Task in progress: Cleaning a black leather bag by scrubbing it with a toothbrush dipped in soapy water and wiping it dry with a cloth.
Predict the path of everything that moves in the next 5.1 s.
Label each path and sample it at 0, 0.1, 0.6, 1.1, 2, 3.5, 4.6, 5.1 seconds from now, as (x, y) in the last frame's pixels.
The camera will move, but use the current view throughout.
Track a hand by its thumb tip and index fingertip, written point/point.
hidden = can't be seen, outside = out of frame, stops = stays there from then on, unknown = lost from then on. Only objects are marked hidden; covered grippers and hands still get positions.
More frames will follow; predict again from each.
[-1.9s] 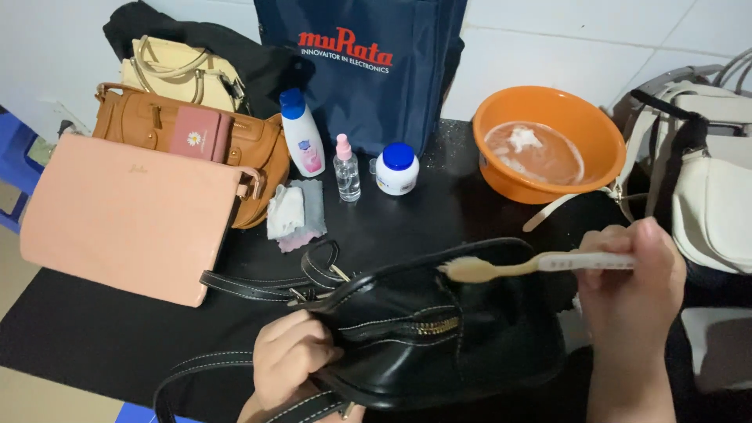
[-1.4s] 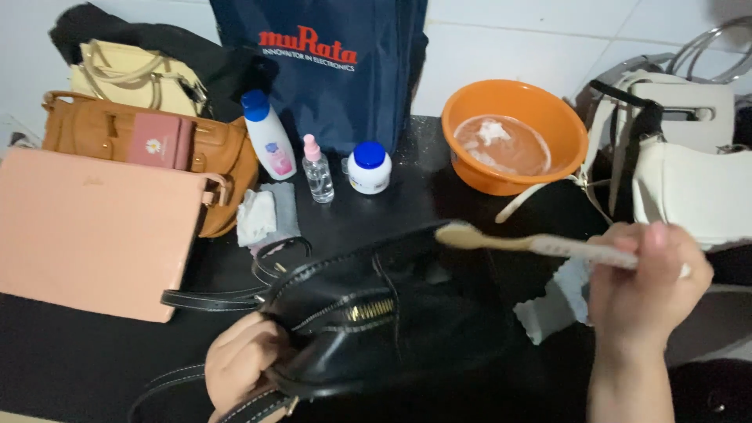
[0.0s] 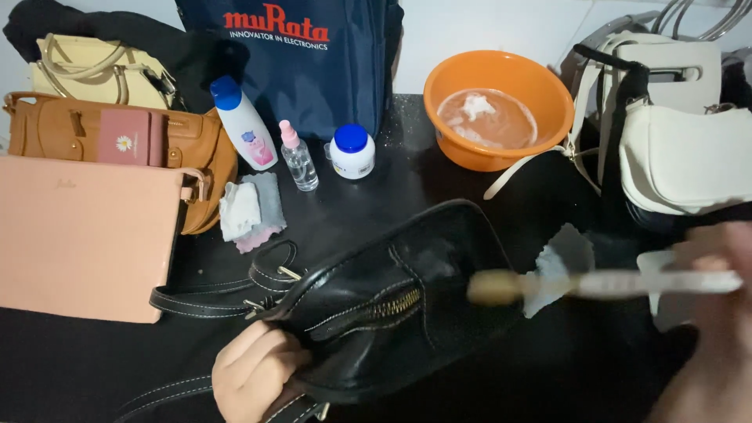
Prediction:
black and cream leather handbag: (394, 305) (401, 304) (347, 271) (315, 304) (327, 306) (312, 310) (311, 306) (301, 320)
beige and white toothbrush: (599, 283) (604, 267) (642, 258) (499, 322) (486, 334) (453, 279) (467, 282) (429, 294)
left hand: (301, 360)/(307, 360) (306, 365)/(315, 362) (273, 350)/(267, 368) (359, 315)/(354, 319) (381, 314)/(360, 331) (359, 315)/(363, 347) (333, 320)/(328, 346) (305, 333)/(306, 359)
right hand: (729, 248)/(716, 274) (740, 262)/(738, 279) outside/(739, 309) (542, 334)/(528, 325) (523, 357)/(501, 340) (491, 280)/(483, 268) (487, 284)/(474, 274) (450, 298)/(436, 289)

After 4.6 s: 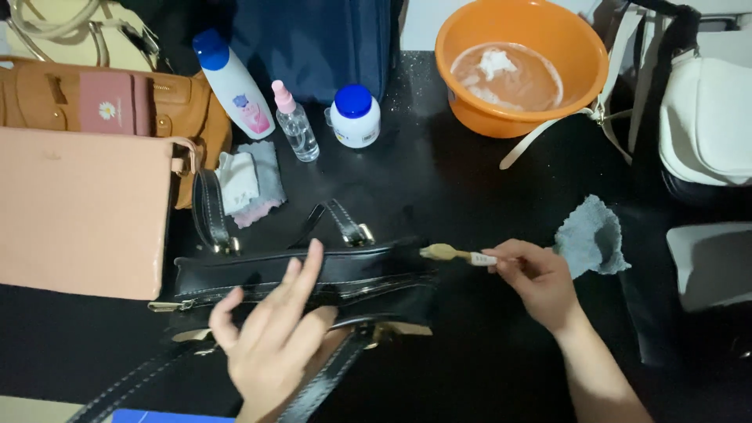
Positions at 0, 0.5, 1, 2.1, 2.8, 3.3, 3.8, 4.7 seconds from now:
black and cream leather handbag: (305, 290) (296, 305) (307, 293) (311, 287) (289, 282) (314, 299) (376, 324) (359, 270)
beige and white toothbrush: (479, 258) (437, 273) (493, 270) (464, 310) (458, 310) (510, 276) (512, 266) (504, 277)
left hand: (330, 307)/(325, 334) (300, 320)/(302, 346) (367, 302)/(356, 324) (366, 293)/(356, 316) (287, 307)/(300, 321) (291, 313)/(288, 311) (400, 382)/(387, 345) (301, 260)/(313, 244)
right hand: (500, 261)/(487, 251) (460, 278)/(445, 268) (526, 285)/(515, 266) (491, 326)/(478, 311) (474, 322)/(460, 310) (532, 298)/(513, 290) (510, 291)/(490, 313) (459, 329)/(448, 324)

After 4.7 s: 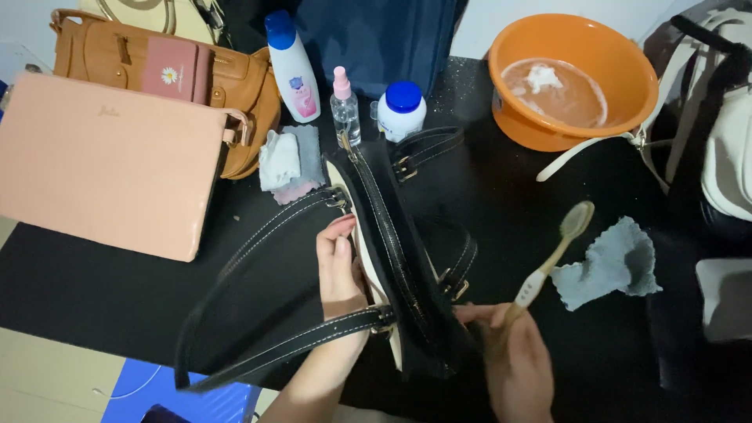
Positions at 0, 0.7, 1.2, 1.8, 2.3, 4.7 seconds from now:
black and cream leather handbag: (394, 258) (384, 257) (402, 254) (397, 257) (396, 238) (391, 251)
beige and white toothbrush: (535, 284) (527, 219) (478, 179) (482, 176) (612, 113) (619, 380)
left hand: (343, 239)/(354, 227) (360, 189)/(305, 127) (358, 199)/(320, 148) (378, 183)/(373, 186) (375, 181)/(373, 185) (358, 186)/(376, 176)
right hand: (484, 328)/(471, 323) (438, 291)/(462, 270) (447, 246)/(471, 240) (446, 244)/(462, 231) (615, 116)/(628, 117) (581, 344)/(564, 333)

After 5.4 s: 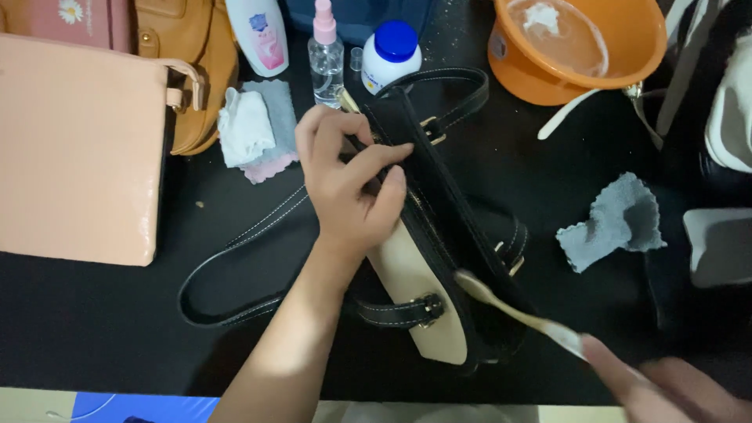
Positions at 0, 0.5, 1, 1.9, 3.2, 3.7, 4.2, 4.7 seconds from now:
beige and white toothbrush: (564, 337) (552, 349) (480, 340) (471, 324) (533, 263) (527, 189) (488, 131) (490, 184)
left hand: (389, 159)/(407, 148) (395, 157)/(414, 144) (391, 154)/(408, 145) (386, 149)/(404, 141) (382, 160)/(397, 119) stops
right hand: (589, 351)/(594, 321) (595, 384)/(579, 356) (504, 408)/(487, 361) (510, 349)/(517, 389) (611, 323)/(546, 281) (604, 236)/(561, 178) (629, 140)/(510, 116) (604, 213)/(505, 160)

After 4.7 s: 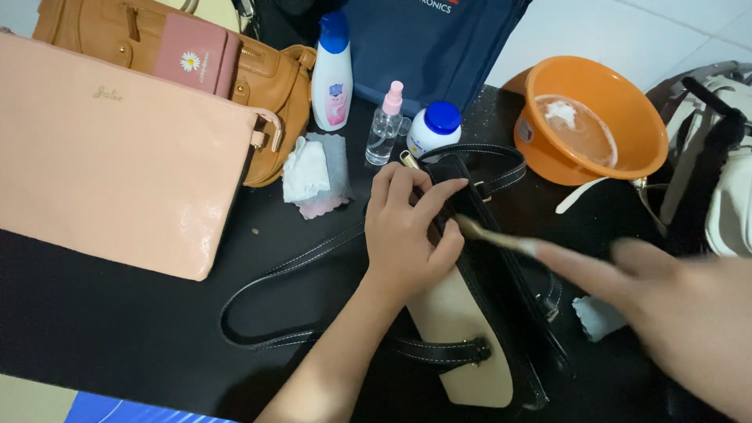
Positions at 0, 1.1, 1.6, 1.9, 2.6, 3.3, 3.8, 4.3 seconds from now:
black and cream leather handbag: (482, 288) (478, 285) (479, 278) (490, 280) (486, 286) (501, 291) (513, 292) (485, 307)
beige and white toothbrush: (526, 246) (507, 218) (457, 245) (463, 249) (495, 328) (534, 393) (573, 344) (704, 388)
left hand: (452, 218)/(460, 180) (447, 225)/(426, 167) (433, 225)/(397, 190) (437, 224)/(401, 198) (435, 224)/(409, 198) (442, 214)/(473, 187) (459, 207)/(491, 184) (426, 239)/(392, 181)
right hand: (627, 283)/(542, 227) (609, 271)/(532, 211) (504, 306)/(471, 256) (497, 298)/(468, 262) outside/(496, 324) outside/(551, 398) outside/(581, 362) (751, 417)/(721, 355)

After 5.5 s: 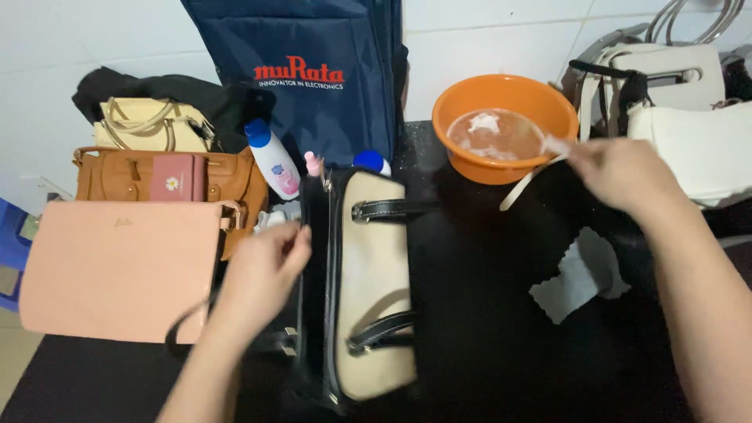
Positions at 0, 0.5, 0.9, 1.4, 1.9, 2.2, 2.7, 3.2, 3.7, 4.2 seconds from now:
black and cream leather handbag: (353, 288) (331, 281) (338, 275) (336, 269) (336, 291) (342, 290) (344, 290) (325, 302) (307, 321) (307, 324)
beige and white toothbrush: (552, 146) (575, 155) (500, 287) (487, 309) (462, 334) (461, 328) (465, 325) (485, 330) (429, 345) (417, 353)
left hand: (309, 233)/(293, 263) (316, 230)/(342, 229) (384, 274)/(385, 239) (408, 255)/(407, 242) (404, 304)/(422, 294) (412, 305)/(421, 299) (408, 305)/(426, 299) (340, 334)/(352, 347) (299, 360)/(303, 372) (304, 370)/(315, 380)
right hand: (578, 147)/(571, 137) (584, 185)/(578, 159) (519, 314)/(506, 287) (503, 333)/(489, 302) (486, 358)/(469, 331) (489, 356)/(470, 327) (487, 352)/(469, 326) (511, 355)/(489, 329) (454, 369)/(439, 337) (438, 372)/(424, 344)

